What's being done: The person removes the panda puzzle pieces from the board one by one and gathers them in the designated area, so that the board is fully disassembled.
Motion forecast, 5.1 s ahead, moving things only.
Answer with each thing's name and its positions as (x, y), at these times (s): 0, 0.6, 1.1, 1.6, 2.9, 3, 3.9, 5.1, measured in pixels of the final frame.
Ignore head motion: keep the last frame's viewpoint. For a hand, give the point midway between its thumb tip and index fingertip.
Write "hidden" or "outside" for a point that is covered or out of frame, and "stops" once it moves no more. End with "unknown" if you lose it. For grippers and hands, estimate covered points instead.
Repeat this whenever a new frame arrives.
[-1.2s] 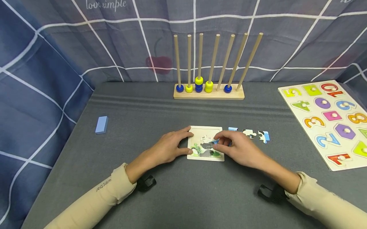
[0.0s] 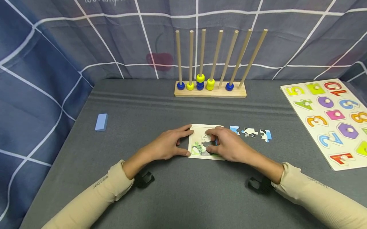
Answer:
black and white panda center puzzle piece: (206, 139) (207, 139) (207, 139) (206, 139) (229, 144) (233, 144) (251, 147) (250, 146)
right hand: (207, 147) (205, 143) (205, 142) (205, 143) (229, 146) (232, 147) (251, 149) (250, 147)

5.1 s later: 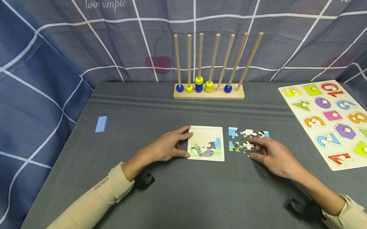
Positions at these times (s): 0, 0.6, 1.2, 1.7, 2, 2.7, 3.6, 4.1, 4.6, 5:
blue and black panda edge puzzle piece: (215, 144) (215, 144) (215, 144) (215, 144) (215, 143) (215, 143) (215, 143) (215, 143) (216, 142) (223, 145)
right hand: (248, 148) (232, 146) (210, 145) (210, 145) (211, 146) (211, 147) (213, 145) (213, 144) (214, 144) (221, 148)

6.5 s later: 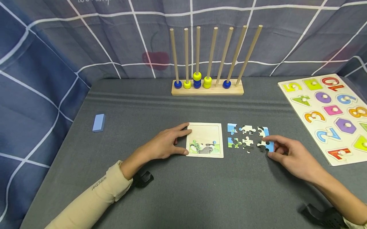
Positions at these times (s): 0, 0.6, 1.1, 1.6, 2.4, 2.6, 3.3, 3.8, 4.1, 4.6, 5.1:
right hand: (265, 146) (263, 148) (264, 147) (264, 148) (235, 144) (222, 146) (197, 148) stops

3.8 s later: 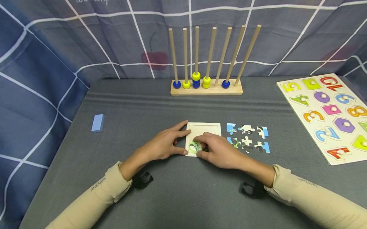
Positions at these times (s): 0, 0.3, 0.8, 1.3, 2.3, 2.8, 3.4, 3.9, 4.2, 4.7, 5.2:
green bamboo corner puzzle piece: (193, 148) (193, 147) (194, 147) (194, 147) (193, 147) (194, 146) (215, 152) (232, 157) stops
right hand: (194, 149) (194, 149) (194, 148) (194, 148) (194, 146) (195, 145) (216, 151) (234, 155) (235, 155) (235, 155) (233, 160)

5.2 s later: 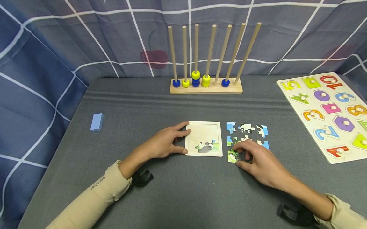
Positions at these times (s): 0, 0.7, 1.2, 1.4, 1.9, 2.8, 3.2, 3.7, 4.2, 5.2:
black and green panda edge puzzle piece: (204, 148) (204, 148) (204, 148) (204, 148) (204, 148) (204, 148) (204, 148) (203, 148) (203, 149) (212, 153)
right hand: (233, 159) (232, 158) (215, 155) (208, 153) (205, 150) (205, 151) (206, 150) (206, 149) (207, 151) (216, 154)

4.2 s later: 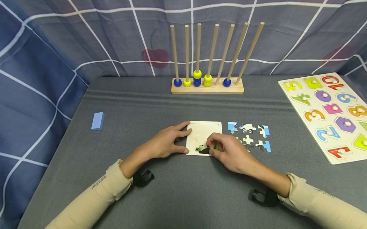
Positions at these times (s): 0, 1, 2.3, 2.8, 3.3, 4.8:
black and green panda edge puzzle piece: (204, 149) (214, 153) (250, 160) (250, 158) (249, 158) (246, 155)
right hand: (208, 151) (217, 154) (255, 159) (253, 160) (251, 160) (236, 155)

